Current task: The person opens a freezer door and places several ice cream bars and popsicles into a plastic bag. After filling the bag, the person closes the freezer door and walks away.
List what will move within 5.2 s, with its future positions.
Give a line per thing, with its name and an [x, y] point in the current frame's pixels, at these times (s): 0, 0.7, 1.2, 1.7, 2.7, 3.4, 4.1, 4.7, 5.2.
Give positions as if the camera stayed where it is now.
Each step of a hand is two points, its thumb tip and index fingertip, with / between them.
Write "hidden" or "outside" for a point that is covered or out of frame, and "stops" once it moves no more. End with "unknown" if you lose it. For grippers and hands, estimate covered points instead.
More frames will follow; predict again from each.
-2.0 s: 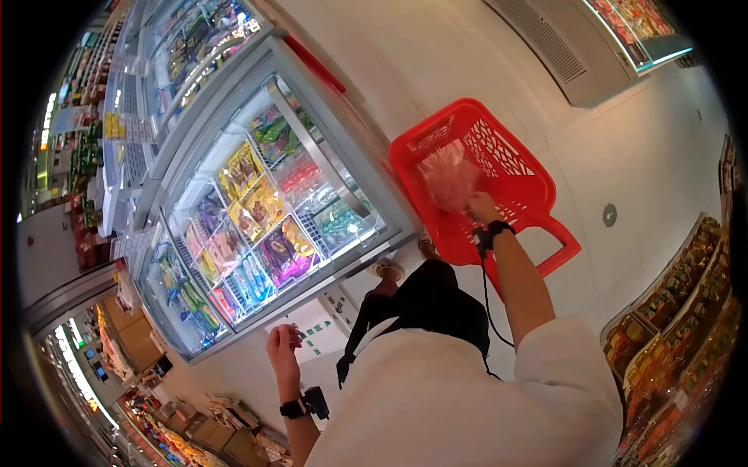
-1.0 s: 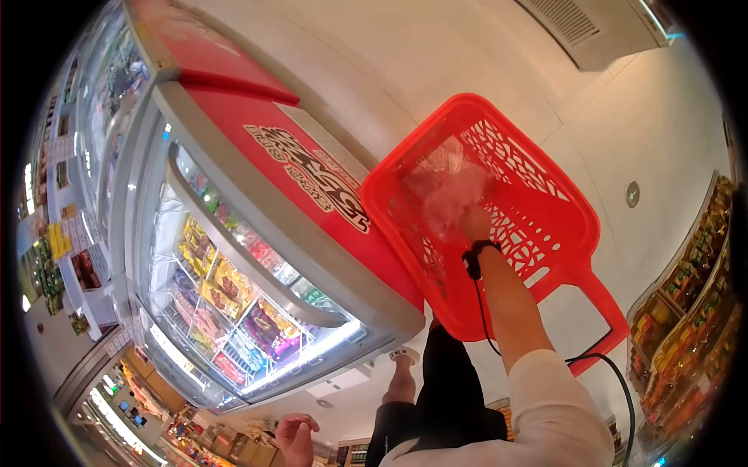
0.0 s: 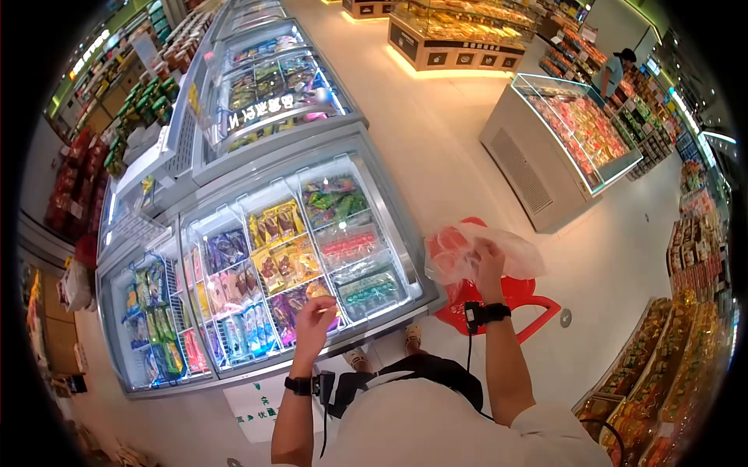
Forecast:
clear plastic bag: [479, 253] [331, 279] [308, 302] [311, 329] [292, 321] [275, 284] [272, 293] [295, 301] [278, 307]
left hand: [334, 310]/[334, 303] [302, 302]/[292, 285] [272, 326]/[261, 300] [278, 345]/[268, 316] [228, 313]/[233, 315] [235, 315]/[239, 306] [223, 309]/[230, 302] [243, 312]/[248, 311] [213, 320]/[214, 309]
right hand: [478, 242]/[476, 240] [394, 266]/[393, 265] [360, 283]/[350, 261] [340, 304]/[344, 292] [330, 291]/[324, 293] [338, 297]/[333, 293] [325, 303]/[327, 308] [355, 286]/[355, 297] [348, 278]/[345, 292]

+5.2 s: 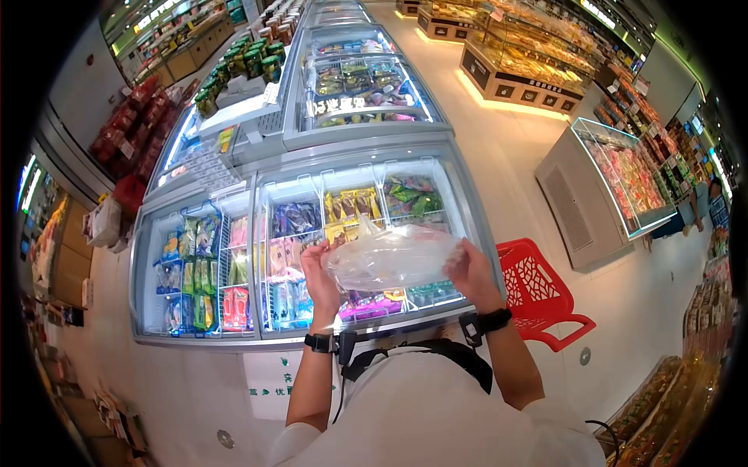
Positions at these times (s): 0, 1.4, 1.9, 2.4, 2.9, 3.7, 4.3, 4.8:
clear plastic bag: [392, 257] [456, 262] [552, 254] [557, 282] [542, 289] [441, 264] [425, 262] [377, 259]
sliding glass freezer door: [354, 243] [354, 243] [354, 243] [362, 244] [363, 242] [309, 247] [216, 263] [206, 255]
left hand: [321, 255]/[322, 246] [419, 282]/[423, 242] [471, 252]/[470, 238] [483, 260]/[480, 256] [478, 260]/[477, 257] [359, 276]/[358, 275] [269, 290]/[269, 291] [346, 270]/[349, 265]
right hand: [464, 240]/[462, 251] [495, 257]/[494, 240] [576, 265]/[580, 246] [575, 286]/[579, 268] [562, 295]/[570, 279] [467, 264]/[477, 243] [458, 265]/[468, 238] [404, 258]/[413, 226]

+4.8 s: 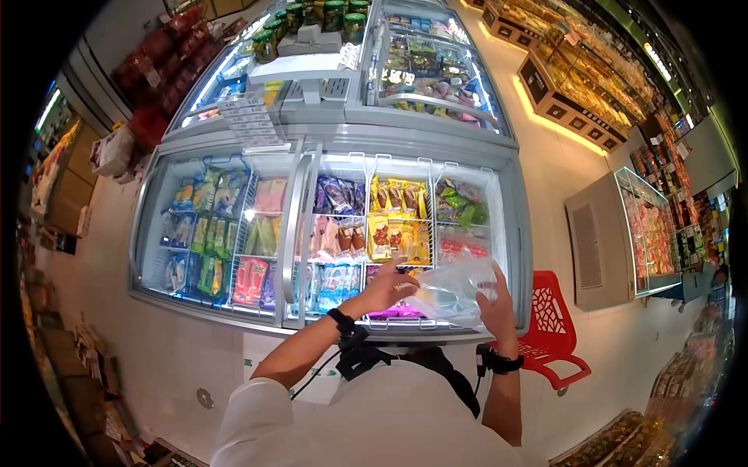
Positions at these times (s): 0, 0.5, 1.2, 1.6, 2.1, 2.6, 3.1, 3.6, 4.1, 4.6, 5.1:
clear plastic bag: [451, 290] [459, 277] [498, 316] [485, 322] [444, 338] [384, 356] [399, 338] [392, 283] [426, 303] [422, 302] [417, 295]
left hand: [413, 292]/[416, 287] [408, 288]/[413, 262] [468, 317]/[485, 303] [450, 334]/[457, 309] [402, 358]/[407, 328] [357, 362]/[345, 331] [377, 327]/[358, 296] [403, 324]/[368, 297] [430, 329]/[396, 305] [423, 325]/[390, 303] [418, 321]/[385, 298]
right hand: [479, 297]/[495, 266] [506, 294]/[509, 267] [521, 298]/[518, 291] [515, 309]/[508, 294] [484, 329]/[480, 315] [494, 322]/[491, 318] [492, 282]/[490, 281] [489, 277]/[487, 275] [483, 258]/[485, 262] [488, 260]/[490, 257] [485, 254]/[487, 248]

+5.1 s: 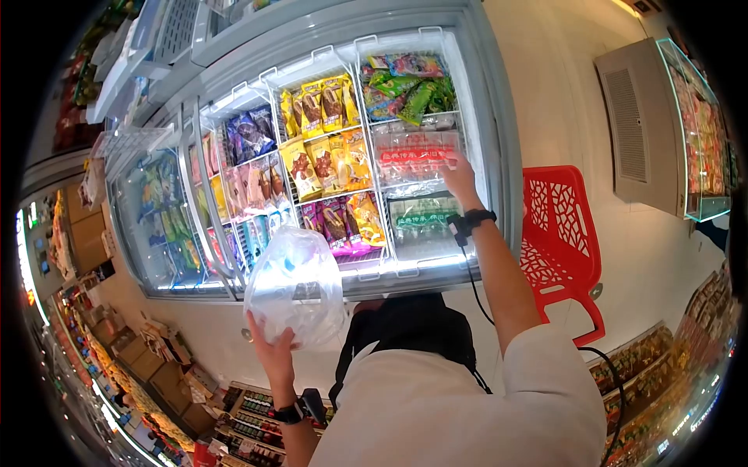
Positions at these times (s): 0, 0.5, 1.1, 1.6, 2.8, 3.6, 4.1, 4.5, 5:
clear plastic bag: [296, 288] [285, 277] [276, 287] [295, 280] [311, 297] [307, 288] [302, 272] [324, 250] [336, 246]
green-wrapped popsicle: [417, 103] [415, 101] [421, 130] [428, 170] [305, 291] [321, 273] [317, 251] [328, 237] [335, 226]
left hand: [289, 332]/[249, 311] [283, 322]/[242, 305] [285, 330]/[247, 316] [301, 314]/[253, 282] [304, 326]/[267, 290] [288, 319]/[264, 295] [287, 318]/[252, 285] [311, 297]/[277, 269] [310, 301]/[286, 276]
right hand: [443, 166]/[447, 154] [417, 118]/[419, 115] [430, 144]/[425, 142] [461, 175]/[455, 176] [388, 256]/[383, 249] [357, 272]/[338, 246] [359, 244]/[335, 209] [379, 214]/[375, 195] [431, 137]/[429, 136]

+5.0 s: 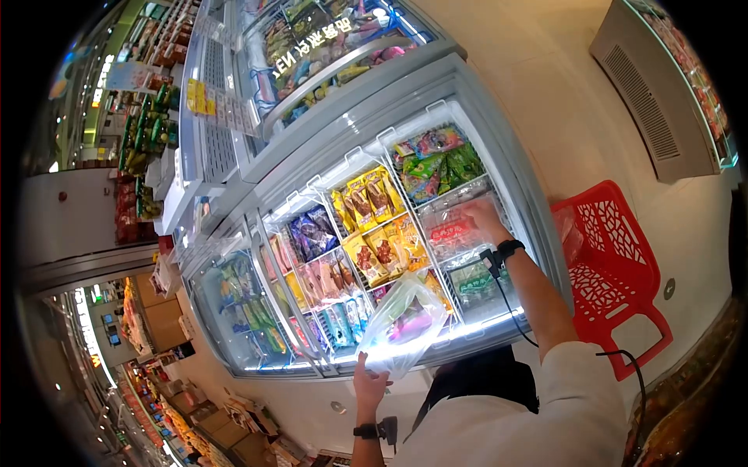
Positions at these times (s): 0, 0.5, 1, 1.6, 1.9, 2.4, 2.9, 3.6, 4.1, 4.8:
clear plastic bag: [403, 325] [407, 317] [406, 319] [403, 323] [401, 331] [387, 348] [382, 344] [365, 334] [375, 331] [374, 326]
green-wrapped popsicle: [400, 308] [399, 300] [399, 295] [394, 302] [389, 315] [369, 338] [371, 335] [375, 331] [387, 340] [390, 335]
multicolored-wrapper popsicle: [435, 142] [435, 142] [445, 154] [446, 180] [445, 242] [397, 336] [386, 341] [368, 328] [379, 322] [384, 320]
left hand: [386, 373]/[364, 354] [387, 372]/[367, 358] [387, 373]/[368, 361] [380, 372]/[361, 356] [373, 362]/[361, 344] [377, 367]/[347, 343] [369, 364]/[343, 343] [345, 343]/[340, 337] [367, 343]/[366, 335] [352, 335]/[350, 330]
right hand: [465, 210]/[463, 210] [424, 158]/[423, 158] [445, 162]/[444, 165] [458, 195]/[462, 183] [475, 247]/[468, 232] [395, 335]/[395, 329] [417, 329]/[417, 320] [399, 344]/[386, 313] [404, 360]/[399, 327] [410, 356]/[405, 326]

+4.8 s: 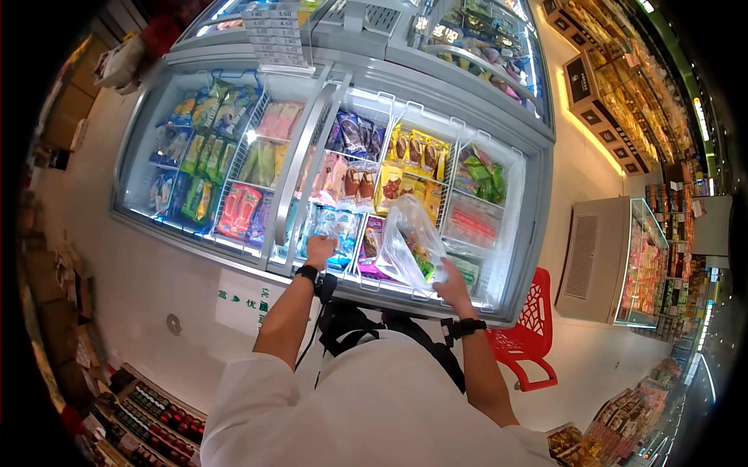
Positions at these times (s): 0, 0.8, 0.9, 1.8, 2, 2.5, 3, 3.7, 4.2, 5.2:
clear plastic bag: [410, 243] [429, 242] [427, 242] [434, 245] [433, 246] [429, 235] [421, 253] [417, 253] [413, 249] [416, 254]
green-wrapped popsicle: [422, 259] [435, 261] [434, 260] [441, 259] [438, 259] [434, 260] [429, 260] [425, 253] [419, 248] [426, 267]
blue and white ice cream bar: [323, 229] [419, 221] [421, 217] [447, 223] [437, 239] [443, 259] [414, 248] [410, 239] [407, 240] [412, 259]
white-wrapped chocolate ice cream bar: [352, 182] [352, 182] [352, 182] [352, 182] [352, 182] [352, 182] [352, 182] [352, 182] [348, 183] [391, 179]
left hand: [334, 244]/[330, 238] [401, 252]/[402, 211] [405, 249]/[404, 202] [425, 248]/[436, 204] [422, 249]/[429, 220] [449, 252]/[435, 240] [380, 224]/[380, 226] [360, 203]/[358, 191] [344, 200]/[342, 185] [400, 216]/[386, 172]
right hand: [436, 285]/[442, 258] [448, 281]/[453, 258] [449, 280]/[454, 256] [454, 278]/[459, 254] [452, 279]/[459, 253] [440, 282]/[455, 254] [445, 276]/[449, 261] [450, 274]/[445, 255] [446, 268]/[442, 251] [443, 272]/[445, 258]

